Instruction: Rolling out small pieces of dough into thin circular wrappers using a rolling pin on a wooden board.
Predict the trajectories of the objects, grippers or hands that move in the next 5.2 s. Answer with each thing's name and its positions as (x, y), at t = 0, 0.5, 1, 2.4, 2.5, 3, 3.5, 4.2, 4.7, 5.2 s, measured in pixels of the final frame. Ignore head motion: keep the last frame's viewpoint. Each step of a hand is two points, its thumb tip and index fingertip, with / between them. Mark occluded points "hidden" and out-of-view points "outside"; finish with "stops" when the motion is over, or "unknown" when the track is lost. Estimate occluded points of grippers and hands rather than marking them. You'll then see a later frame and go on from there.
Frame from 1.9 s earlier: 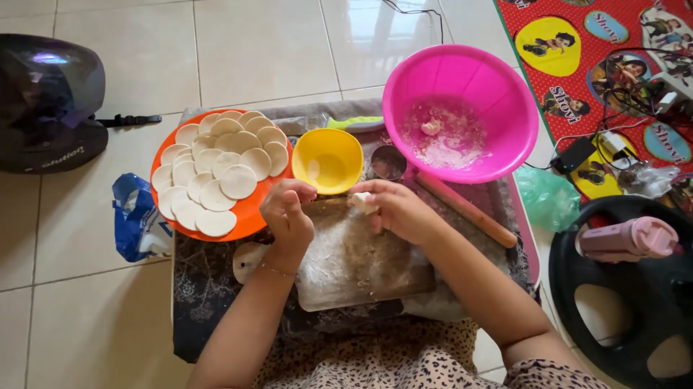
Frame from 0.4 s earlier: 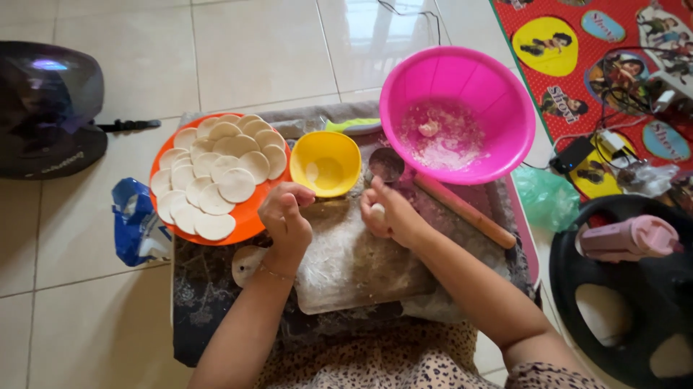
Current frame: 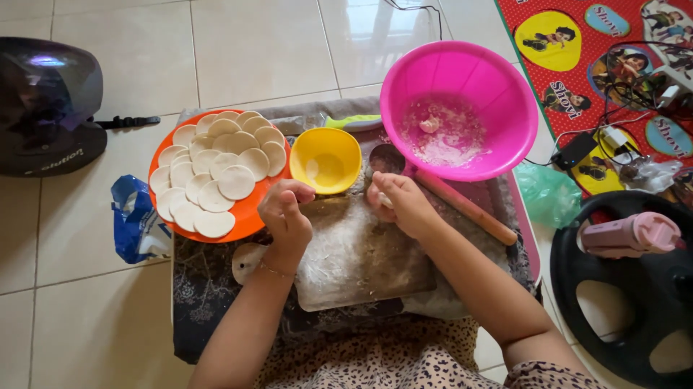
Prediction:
small ball of white dough: (386, 200) (380, 216) (382, 201) (387, 207) (388, 207) hidden hidden hidden hidden (379, 204)
left hand: (280, 193)/(313, 193) (282, 193)/(313, 195) (280, 190)/(314, 194) (314, 203)/(337, 207) (313, 203)/(336, 207) (142, 234)/(162, 218) (217, 236)/(242, 226) (252, 235)/(273, 233) stops
right hand: (376, 170)/(372, 198) (363, 201)/(360, 201) (380, 170)/(368, 198) (397, 168)/(398, 214) (377, 185)/(374, 197) (400, 167)/(402, 211) (375, 193)/(368, 197) (385, 181)/(376, 207) (389, 175)/(397, 217) (366, 206)/(369, 202)

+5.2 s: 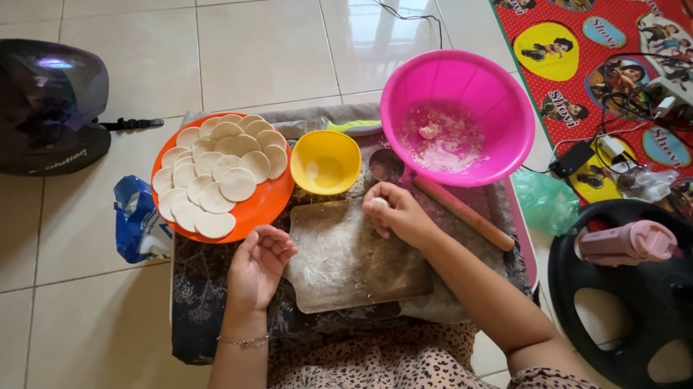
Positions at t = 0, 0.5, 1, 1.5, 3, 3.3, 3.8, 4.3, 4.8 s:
right hand: (365, 205)/(368, 202) (394, 174)/(397, 215) (370, 205)/(367, 213) (382, 194)/(382, 211) (377, 195)/(362, 196) (381, 189)/(381, 202) (420, 165)/(409, 208) (395, 170)/(373, 198) (411, 170)/(404, 218)

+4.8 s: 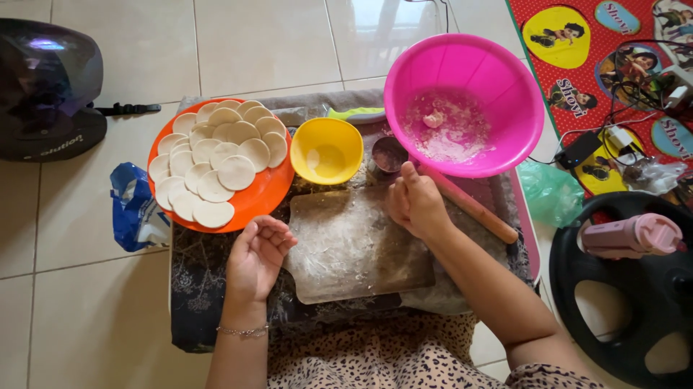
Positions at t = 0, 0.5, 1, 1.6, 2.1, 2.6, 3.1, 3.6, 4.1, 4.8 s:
left hand: (250, 223)/(270, 222) (250, 223)/(270, 222) (251, 223)/(269, 222) (260, 232)/(271, 222) (262, 237)/(271, 221) (263, 238)/(272, 222) (261, 235)/(269, 222) (260, 232)/(269, 221) stops
right hand: (415, 161)/(408, 211) (386, 177)/(377, 191) (381, 174)/(386, 211) (384, 180)/(369, 185) (403, 167)/(401, 209) (368, 199)/(382, 192) (388, 166)/(374, 192) (416, 156)/(405, 206) (381, 190)/(372, 191) (402, 159)/(412, 199)

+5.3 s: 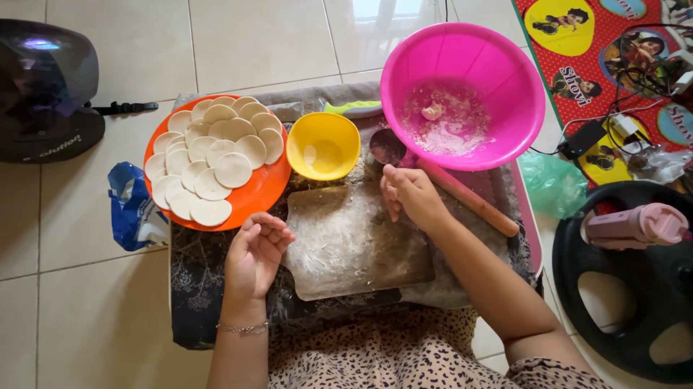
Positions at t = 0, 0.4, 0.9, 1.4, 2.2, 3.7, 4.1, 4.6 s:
small ball of white dough: hidden hidden (388, 194) (387, 194) (386, 195) (417, 201) (398, 200) (409, 202)
right hand: (389, 162)/(392, 199) (396, 166)/(397, 209) (386, 175)/(374, 192) (377, 191)/(378, 199) (376, 181)/(367, 191) (426, 159)/(408, 197) (409, 171)/(387, 190) (416, 167)/(398, 194)

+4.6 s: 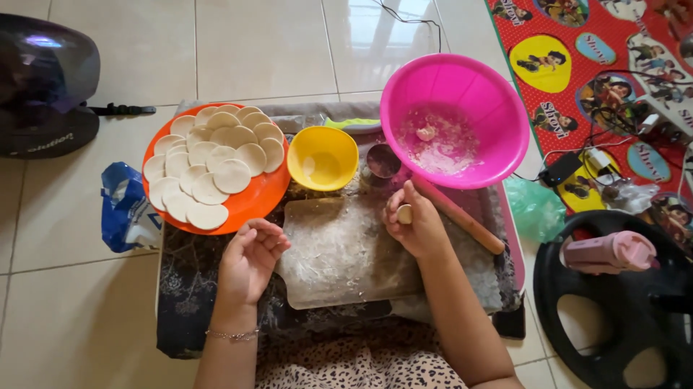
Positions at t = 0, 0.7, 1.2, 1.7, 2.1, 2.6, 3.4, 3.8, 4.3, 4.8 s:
right hand: (413, 181)/(394, 206) (412, 185)/(389, 219) (428, 181)/(410, 215) (392, 202)/(385, 206) (442, 179)/(424, 224) (429, 183)/(413, 224) (430, 182)/(401, 208) (400, 194)/(392, 208) (411, 185)/(411, 217) (408, 187)/(408, 216)

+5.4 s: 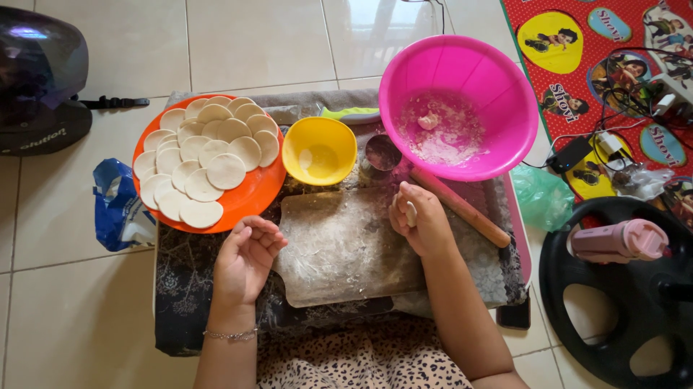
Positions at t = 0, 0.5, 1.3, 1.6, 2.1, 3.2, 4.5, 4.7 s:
small ball of white dough: (410, 213) (397, 210) (396, 211) hidden hidden (404, 222) (406, 208) (406, 206)
right hand: (406, 181)/(406, 209) (392, 207)/(393, 198) (400, 188)/(380, 210) (397, 186)/(386, 216) (419, 182)/(406, 222) (413, 186)/(396, 223) (422, 181)/(410, 221) (414, 174)/(398, 202)

